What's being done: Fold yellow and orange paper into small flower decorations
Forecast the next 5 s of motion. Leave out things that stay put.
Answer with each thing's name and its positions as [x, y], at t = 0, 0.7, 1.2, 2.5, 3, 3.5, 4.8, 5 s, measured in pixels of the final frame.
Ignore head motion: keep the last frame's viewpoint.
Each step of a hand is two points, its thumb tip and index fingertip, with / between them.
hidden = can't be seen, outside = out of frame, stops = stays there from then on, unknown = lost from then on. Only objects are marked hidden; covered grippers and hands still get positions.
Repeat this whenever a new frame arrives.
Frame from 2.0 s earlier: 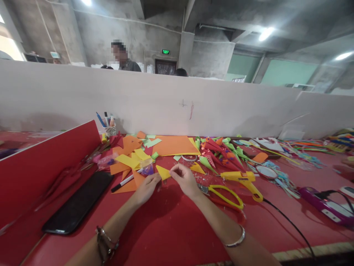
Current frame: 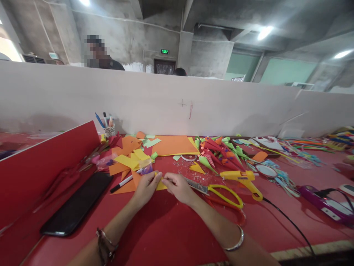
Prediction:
yellow folded paper piece: [160, 183] [164, 173] [165, 171] [161, 179] [164, 175] [164, 196] stops
left hand: [162, 173]/[156, 184] [162, 173]/[158, 185] [164, 175]/[162, 186] [161, 172]/[155, 183] [159, 171]/[160, 182] [164, 188]/[165, 189] [144, 173]/[143, 176] [147, 171]/[144, 175]
right hand: [162, 180]/[168, 187] [166, 174]/[165, 179] [166, 173]/[165, 178] [165, 173]/[165, 187] [169, 170]/[171, 180] [176, 166]/[176, 171] [175, 173]/[170, 172] [175, 177]/[168, 177]

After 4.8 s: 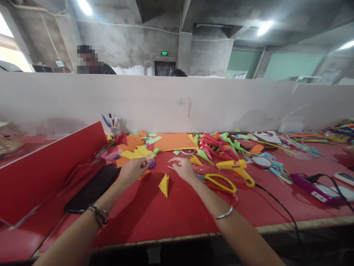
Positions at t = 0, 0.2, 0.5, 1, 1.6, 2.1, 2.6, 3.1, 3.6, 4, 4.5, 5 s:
yellow folded paper piece: [164, 185] [164, 185] [164, 185] [165, 189] [162, 181] [162, 168] [159, 168] [158, 175] [160, 179] stops
thin wooden stick: [173, 168] [173, 168] [173, 168] [174, 169] [171, 160] [171, 154] [168, 154] [157, 177] hidden hidden hidden hidden
left hand: [147, 164]/[146, 167] [149, 162]/[147, 166] [150, 162]/[147, 166] [162, 188]/[169, 184] [161, 185]/[163, 177] [156, 171]/[158, 173] [155, 167]/[155, 168] [156, 173]/[156, 177] [158, 177]/[160, 178] [159, 180]/[160, 182] stops
right hand: [174, 164]/[169, 163] [174, 167]/[168, 167] [173, 163]/[174, 173] [175, 169]/[174, 165] [174, 163]/[173, 163] [176, 158]/[172, 155] [174, 159]/[170, 156] [163, 179]/[161, 180] [164, 180]/[164, 181] [165, 180]/[163, 180] [161, 181]/[160, 182] [164, 180]/[161, 182]

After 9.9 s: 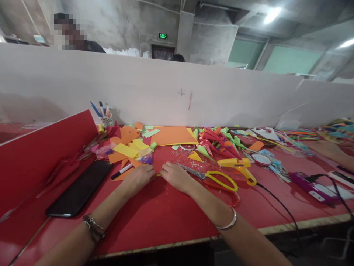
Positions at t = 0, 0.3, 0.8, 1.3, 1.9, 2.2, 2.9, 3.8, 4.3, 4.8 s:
yellow folded paper piece: [158, 174] [157, 172] [154, 171] [151, 166] [152, 165] [154, 168] [150, 175] [149, 171] [149, 173] [149, 170]
left hand: [154, 175]/[153, 179] [152, 173]/[151, 175] [153, 172]/[150, 173] [153, 168]/[149, 177] [153, 167]/[151, 175] [154, 170]/[152, 177] [154, 177]/[153, 181] [152, 172]/[147, 182] [155, 177]/[153, 183] [154, 173]/[147, 187]
right hand: [163, 176]/[164, 176] [162, 174]/[164, 175] [164, 173]/[163, 174] [161, 173]/[155, 168] [159, 171]/[160, 175] [160, 173]/[160, 179] [159, 176]/[162, 178] stops

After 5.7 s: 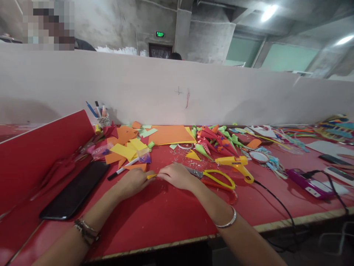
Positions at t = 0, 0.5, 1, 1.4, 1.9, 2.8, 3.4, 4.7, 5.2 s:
yellow folded paper piece: [151, 177] [147, 171] [153, 179] [151, 175] [154, 180] [156, 179] [163, 183] [163, 196] [148, 175]
thin wooden stick: [157, 176] hidden hidden hidden hidden hidden hidden [165, 189] [180, 155]
left hand: [153, 178]/[153, 179] [152, 173]/[153, 185] [151, 179]/[153, 181] [152, 177]/[149, 189] [154, 181]/[150, 186] [150, 181]/[147, 184] [152, 179]/[151, 184] [153, 186]/[151, 192] [144, 172]/[139, 173]
right hand: [157, 176]/[161, 179] [156, 176]/[159, 174] [160, 178]/[163, 184] [157, 179]/[158, 177] [158, 182]/[162, 184] [157, 181]/[162, 184] [162, 183]/[166, 191] [165, 191]/[170, 200] [193, 163]/[195, 166]

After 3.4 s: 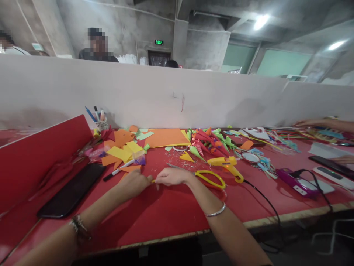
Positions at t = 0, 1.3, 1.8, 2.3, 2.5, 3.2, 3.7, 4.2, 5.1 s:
yellow folded paper piece: [153, 181] [151, 192] [139, 174] [143, 166] stops
thin wooden stick: hidden [157, 188] [173, 157] [180, 151] [178, 151] [154, 153] [155, 165] [151, 178] [143, 203]
yellow folded paper piece: [186, 157] [186, 157] [186, 157] [183, 154] [180, 152] [151, 169] [146, 180] [145, 196] [146, 200]
left hand: [146, 180]/[146, 185] [147, 186]/[145, 192] [138, 173]/[134, 174] [144, 171]/[144, 157] [139, 175]/[140, 163] [147, 166]/[142, 169] [141, 184]/[136, 185] [139, 194]/[142, 194] [148, 197]/[150, 200]
right hand: [155, 183]/[160, 191] [157, 190]/[162, 199] [185, 164]/[187, 167] [184, 156]/[183, 153] [179, 153]/[177, 151] [155, 169]/[155, 165] [158, 187]/[156, 172] [153, 198]/[152, 196] [160, 207]/[153, 203]

